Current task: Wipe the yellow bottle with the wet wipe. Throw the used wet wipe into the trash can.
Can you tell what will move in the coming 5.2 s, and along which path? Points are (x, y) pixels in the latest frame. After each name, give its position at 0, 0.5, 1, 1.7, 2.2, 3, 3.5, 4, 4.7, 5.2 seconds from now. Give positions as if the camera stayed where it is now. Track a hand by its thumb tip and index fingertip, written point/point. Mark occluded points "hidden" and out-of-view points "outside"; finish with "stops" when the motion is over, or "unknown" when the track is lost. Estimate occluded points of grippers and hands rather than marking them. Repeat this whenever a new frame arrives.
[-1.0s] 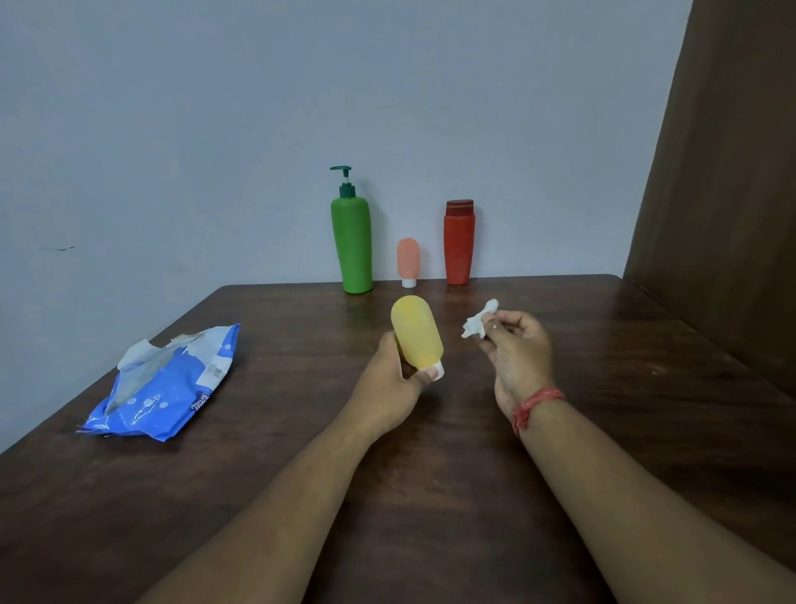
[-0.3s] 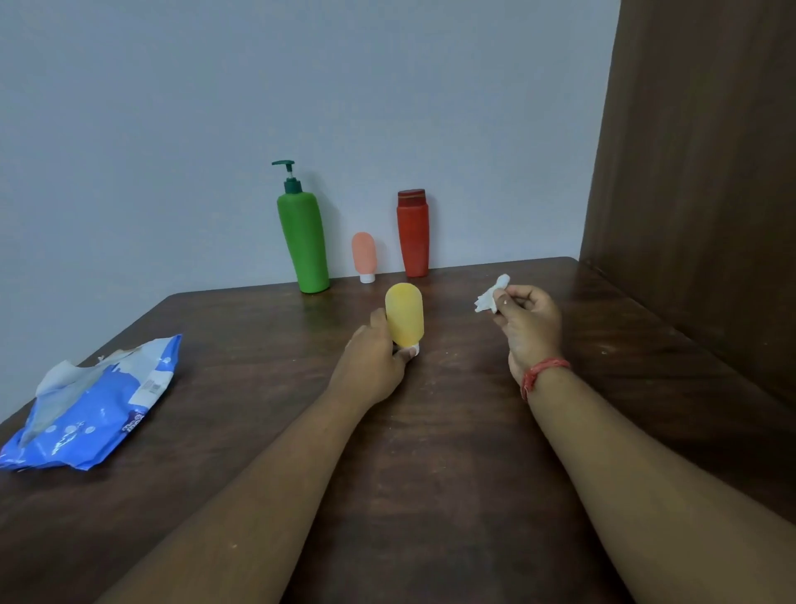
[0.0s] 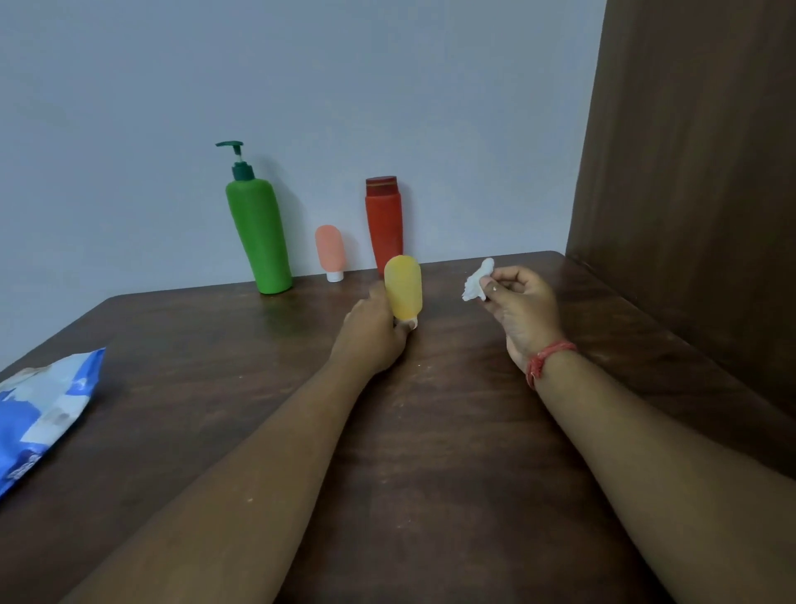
small yellow bottle: (403, 289) (436, 248) (440, 238) stops
white wet wipe: (476, 281) (477, 256) (481, 256) (478, 257) (460, 278) (324, 452) (328, 340) (325, 279) (130, 314) outside
left hand: (413, 322)/(386, 298) (439, 273)/(419, 255) (442, 262)/(420, 244) (442, 263)/(421, 252) (422, 291)/(412, 291) (306, 465)/(310, 459) (300, 345)/(302, 343) (299, 268)/(304, 270) (23, 282)/(49, 302) outside
right hand: (482, 283)/(487, 280) (482, 256)/(487, 255) (485, 255)/(489, 254) (482, 256)/(487, 254) (466, 279)/(468, 276) (333, 435)/(327, 462) (345, 342)/(342, 326) (338, 252)/(335, 266) (193, 307)/(178, 305) outside

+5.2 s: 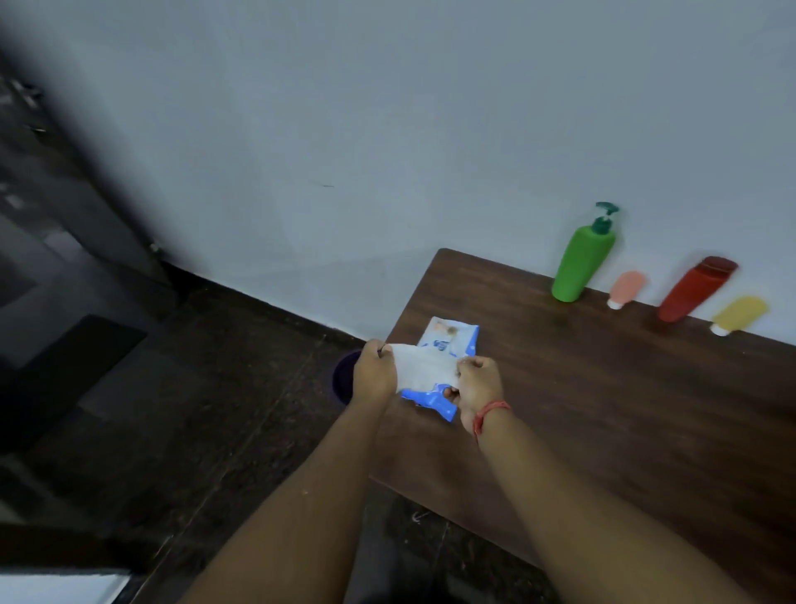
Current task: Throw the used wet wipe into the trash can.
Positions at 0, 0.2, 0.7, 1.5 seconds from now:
white wet wipe: (424, 367) (345, 354) (314, 326) (330, 332)
left hand: (382, 349)/(388, 359) (308, 329)/(313, 341) (290, 300)/(295, 300) (314, 330)/(325, 320)
right hand: (461, 367)/(459, 363) (382, 336)/(383, 346) (339, 335)/(332, 322) (342, 338)/(348, 329)

